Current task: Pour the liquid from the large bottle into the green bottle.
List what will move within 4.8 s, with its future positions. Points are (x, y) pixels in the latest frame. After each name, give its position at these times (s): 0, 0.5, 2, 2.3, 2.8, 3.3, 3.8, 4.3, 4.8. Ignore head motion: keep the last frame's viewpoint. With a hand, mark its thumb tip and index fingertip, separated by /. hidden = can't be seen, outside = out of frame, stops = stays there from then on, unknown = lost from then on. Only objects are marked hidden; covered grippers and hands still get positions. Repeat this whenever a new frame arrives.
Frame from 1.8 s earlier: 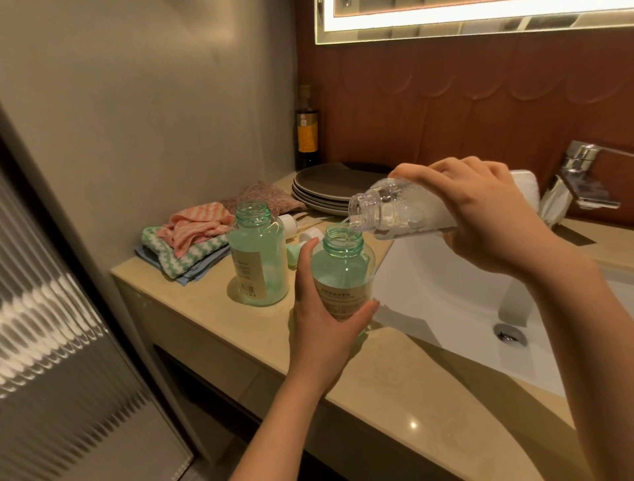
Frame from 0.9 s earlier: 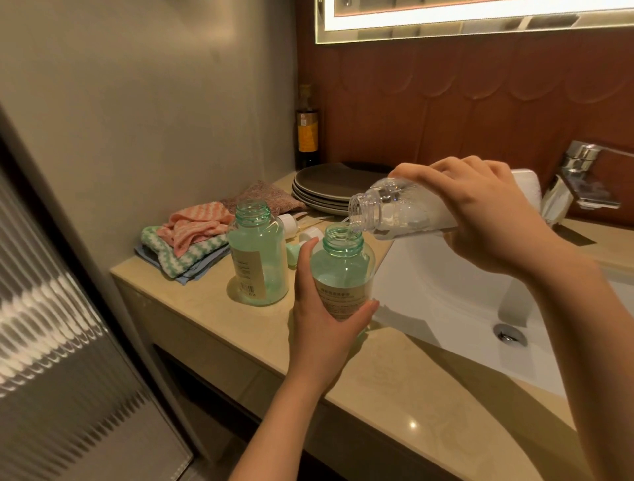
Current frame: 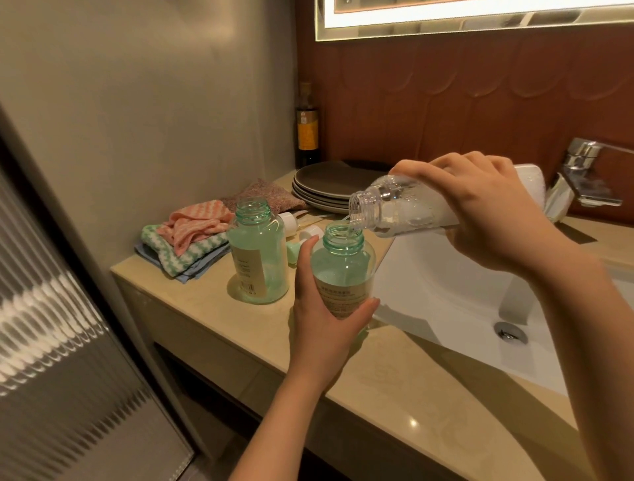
large clear plastic bottle: (443, 200) (443, 201) (430, 222) (437, 215) (435, 213) (429, 214) (432, 209) (433, 210) (438, 207)
left hand: (378, 303)/(321, 233) (379, 302)/(321, 233) (364, 308)/(323, 230) (348, 315)/(316, 231) (361, 300)/(311, 225) (364, 331)/(316, 243) (364, 330)/(323, 255) (360, 336)/(320, 255) (359, 338)/(317, 255)
right hand: (444, 217)/(393, 161) (444, 218)/(393, 161) (422, 265)/(402, 166) (431, 262)/(413, 156) (435, 255)/(413, 153) (437, 241)/(401, 161) (438, 226)/(393, 166) (446, 216)/(391, 163) (445, 213)/(391, 160)

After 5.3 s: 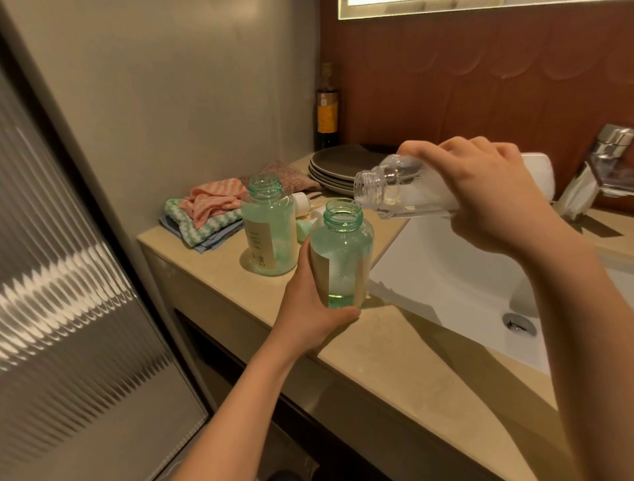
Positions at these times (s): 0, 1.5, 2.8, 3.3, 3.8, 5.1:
large clear plastic bottle: (446, 184) (453, 183) (427, 198) (433, 186) (415, 185) (403, 191)
green labeled plastic bottle: (341, 258) (340, 258) (341, 252) (350, 229) (352, 219) (352, 212)
green labeled plastic bottle: (268, 227) (268, 227) (268, 227) (268, 227) (268, 227) (276, 241)
left hand: (360, 313)/(320, 229) (360, 312)/(319, 230) (367, 301)/(310, 228) (368, 272)/(313, 217) (366, 257)/(312, 218) (305, 234)/(256, 202)
right hand: (453, 195)/(398, 136) (455, 191)/(397, 134) (432, 239)/(403, 152) (433, 232)/(414, 131) (418, 229)/(398, 126) (408, 232)/(387, 130)

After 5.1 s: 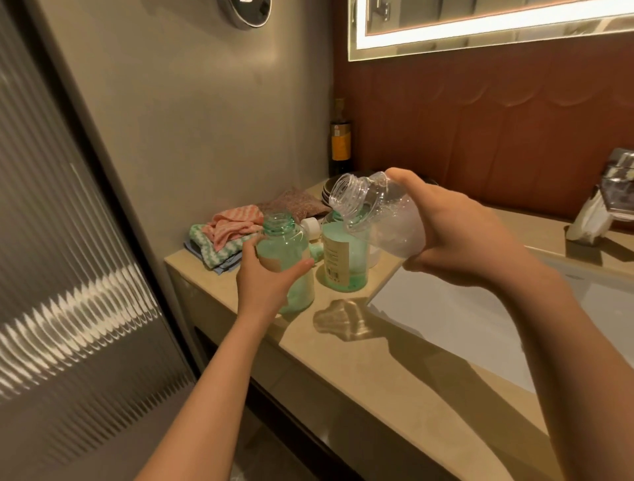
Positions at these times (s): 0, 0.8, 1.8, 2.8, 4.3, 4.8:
large clear plastic bottle: (398, 219) (434, 216) (433, 215) (437, 211) stops
green labeled plastic bottle: (285, 264) (357, 300) stops
left hand: (311, 258)/(268, 228) (397, 317)/(345, 258) (394, 320)/(344, 258) (395, 319)/(344, 259) (389, 337)/(346, 267) (390, 336)/(347, 267)
right hand: (406, 257)/(381, 165) (452, 232)/(402, 171) (446, 232)/(392, 184) stops

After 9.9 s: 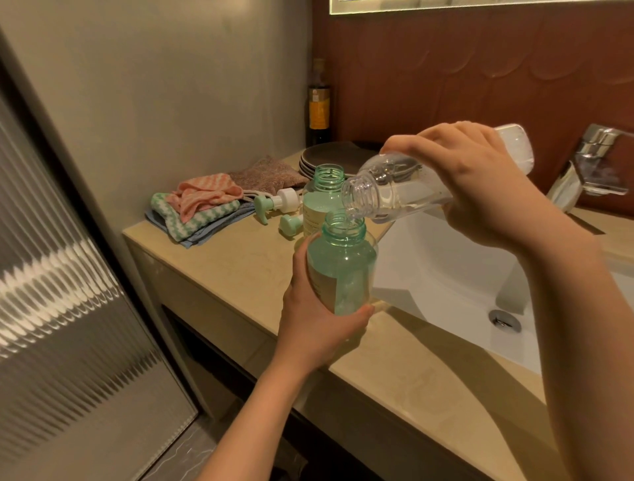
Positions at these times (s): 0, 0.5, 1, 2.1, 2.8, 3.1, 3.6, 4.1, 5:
right hand: (441, 191)/(383, 143) (442, 191)/(382, 143) (441, 189)/(382, 145) (445, 188)/(382, 142) (445, 189)/(384, 143) (451, 187)/(385, 142) (445, 186)/(383, 142) (444, 185)/(382, 141) (452, 179)/(384, 138)

